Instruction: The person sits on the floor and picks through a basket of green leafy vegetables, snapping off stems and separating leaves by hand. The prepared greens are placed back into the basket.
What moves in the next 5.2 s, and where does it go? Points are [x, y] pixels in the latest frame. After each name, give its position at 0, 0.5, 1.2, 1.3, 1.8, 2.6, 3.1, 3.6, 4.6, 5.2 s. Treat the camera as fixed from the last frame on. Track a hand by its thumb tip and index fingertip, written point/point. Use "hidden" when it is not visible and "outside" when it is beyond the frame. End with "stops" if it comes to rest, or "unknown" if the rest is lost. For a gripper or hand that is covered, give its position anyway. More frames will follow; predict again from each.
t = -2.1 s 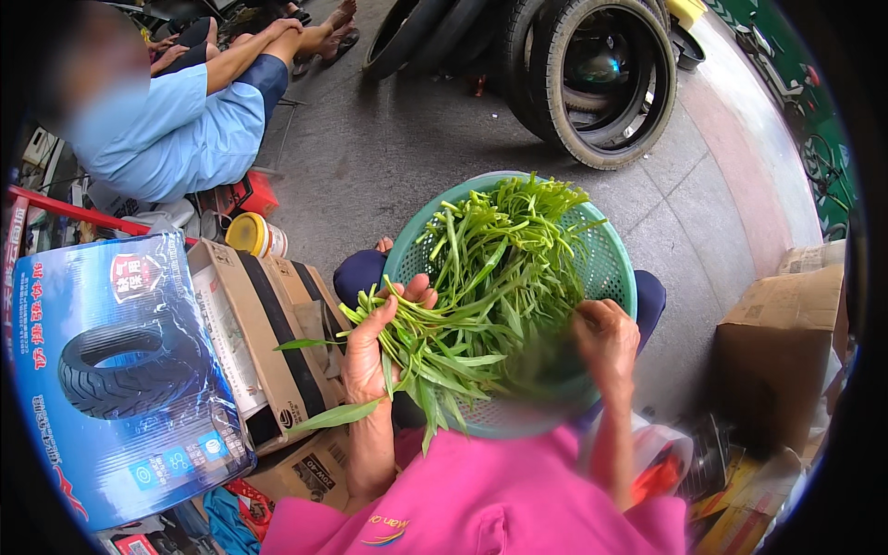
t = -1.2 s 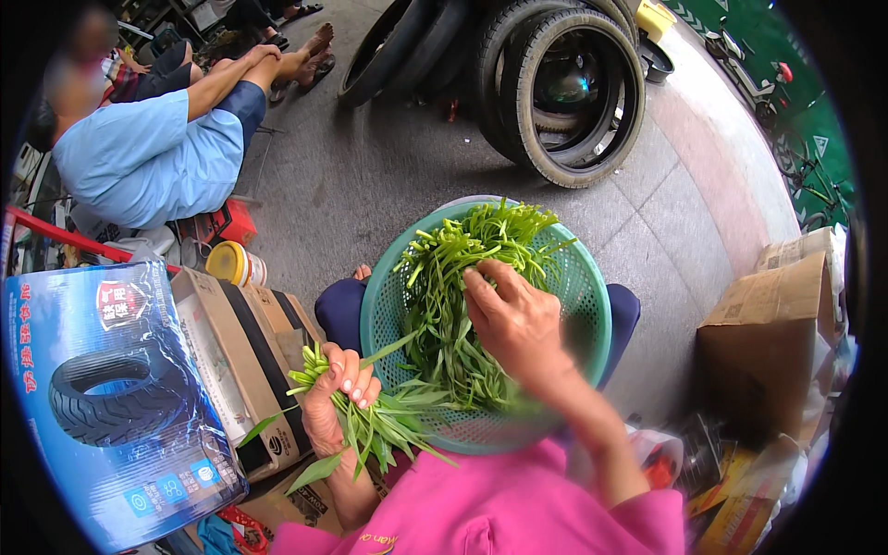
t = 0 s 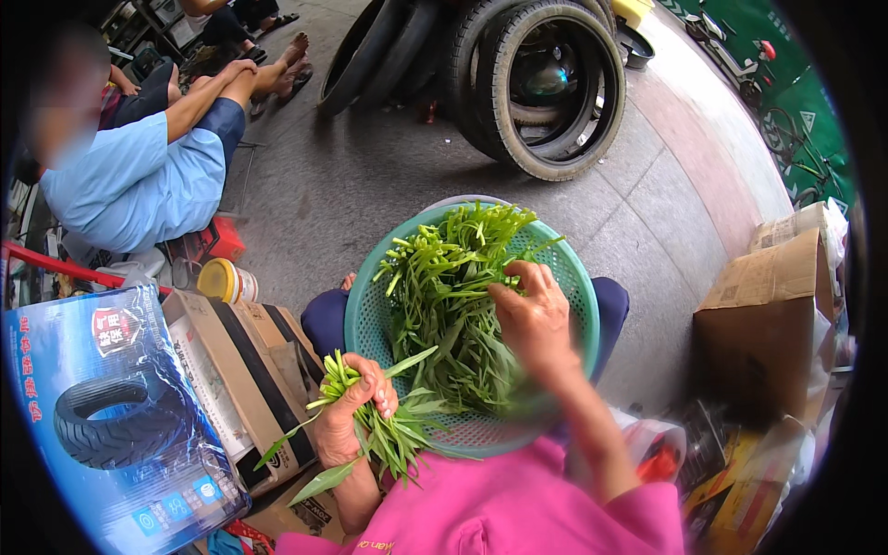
bunch of leafy green stems: [372, 413] [363, 403] [434, 392] [435, 390] [448, 392] [384, 370] [365, 397] [368, 399] [374, 399] [338, 398]
single leafy green stalk: hidden hidden hidden hidden hidden hidden hidden hidden [516, 308] [458, 378]
left hand: [362, 376]/[368, 380] [348, 360]/[353, 365] [479, 373]/[480, 371] [478, 371]/[480, 369] [475, 359]/[484, 358] [343, 322]/[350, 312] [339, 358]/[340, 358] [363, 360]/[357, 361] [368, 364]/[360, 363] [332, 359]/[327, 352]
right hand: [506, 301]/[500, 283] [553, 317]/[554, 305] [497, 376]/[497, 357] [497, 377]/[493, 360] [502, 349]/[495, 344] [540, 340]/[544, 332] [532, 303]/[535, 280] [567, 311]/[569, 294] [545, 324]/[548, 313] [517, 339]/[509, 337]

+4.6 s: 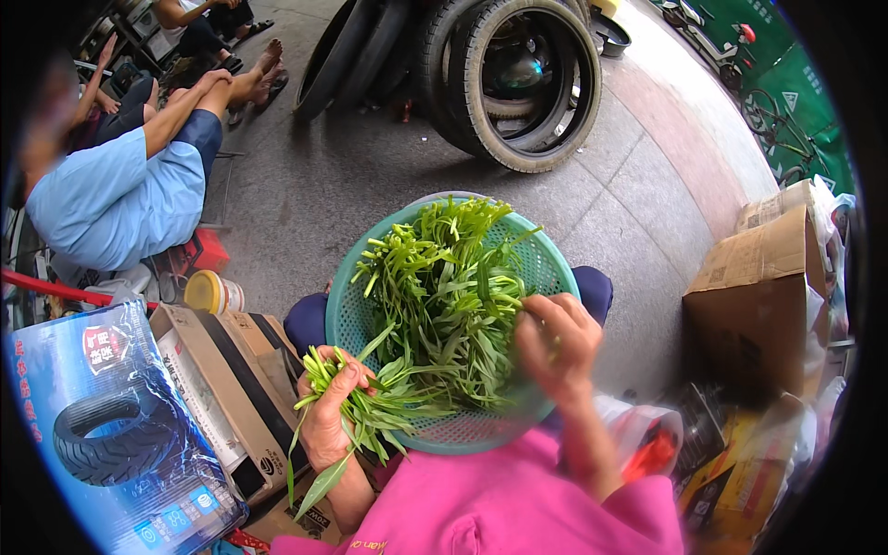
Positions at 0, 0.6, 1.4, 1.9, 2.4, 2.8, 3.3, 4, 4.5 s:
bunch of leafy green stems: [359, 400] [323, 400] [403, 399] [301, 357] [297, 344] [337, 365] [378, 371] [292, 359] [288, 322]
single leafy green stalk: [497, 301] [442, 375] hidden hidden hidden hidden hidden hidden hidden
left hand: [351, 365]/[343, 364] [315, 362]/[310, 355] [425, 381]/[427, 370] [242, 331]/[243, 315] [241, 329]/[243, 312] [289, 343]/[289, 325] [403, 355]/[399, 327] [244, 352]/[245, 341] [217, 313]/[221, 284]
right hand: [528, 316]/[530, 305] [499, 333]/[491, 331] [523, 345]/[516, 341] [524, 366]/[529, 369] [527, 375]/[527, 364] [480, 367]/[492, 352] [424, 370]/[420, 355] [595, 295]/[602, 288] [632, 300]/[635, 290]

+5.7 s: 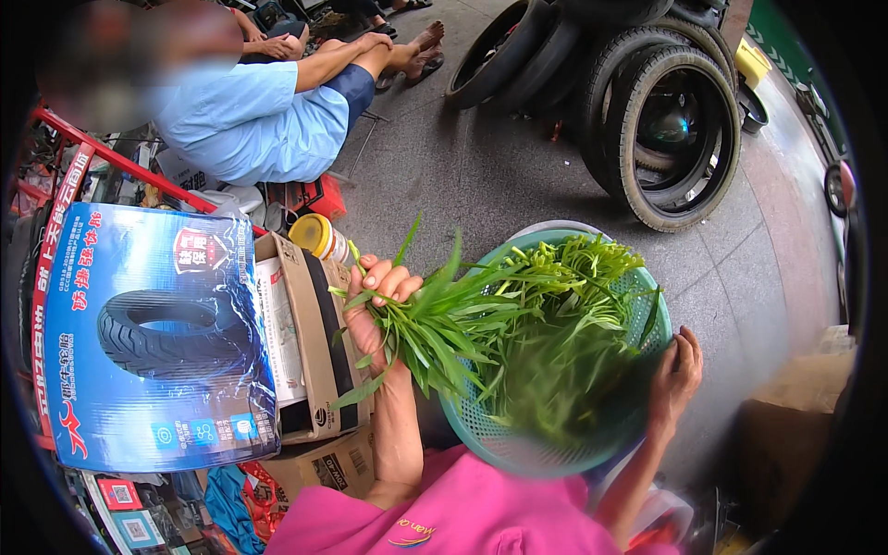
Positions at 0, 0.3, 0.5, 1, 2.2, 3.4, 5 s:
bunch of leafy green stems: [416, 322] [430, 343] [449, 360] [485, 366] [501, 376] [461, 329] [517, 331]
left hand: [349, 269]/[359, 264] [355, 304]/[373, 307] [384, 330]/[406, 330] [458, 361]/[478, 352] [489, 372]/[502, 363] [407, 278]/[416, 261] [475, 277]/[488, 269]
right hand: [676, 348]/[680, 336] [698, 355]/[701, 341] [725, 358]/[727, 361] [545, 384]/[564, 361] [556, 376]/[559, 373] [711, 299]/[720, 297] [591, 339]/[612, 297]

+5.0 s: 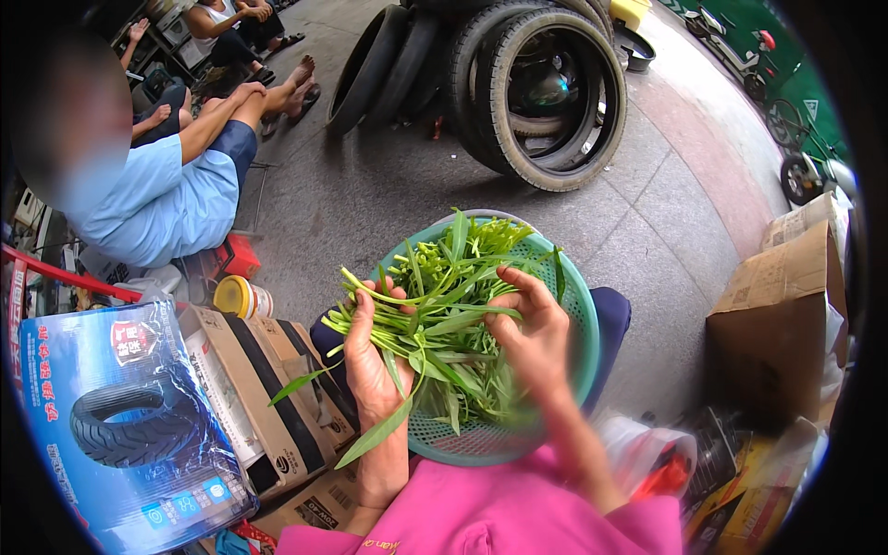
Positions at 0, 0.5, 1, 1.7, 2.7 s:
bunch of leafy green stems: [413, 333] [398, 323] [378, 288] [418, 217] hidden
left hand: [356, 296]/[368, 284] [326, 294]/[336, 285] [310, 280]/[323, 256] [432, 187]/[422, 189] [564, 340]/[571, 335]
right hand: [492, 318]/[503, 271] [645, 261]/[644, 250] [623, 252]/[614, 245] [587, 248]/[595, 254] [592, 239]/[598, 241]

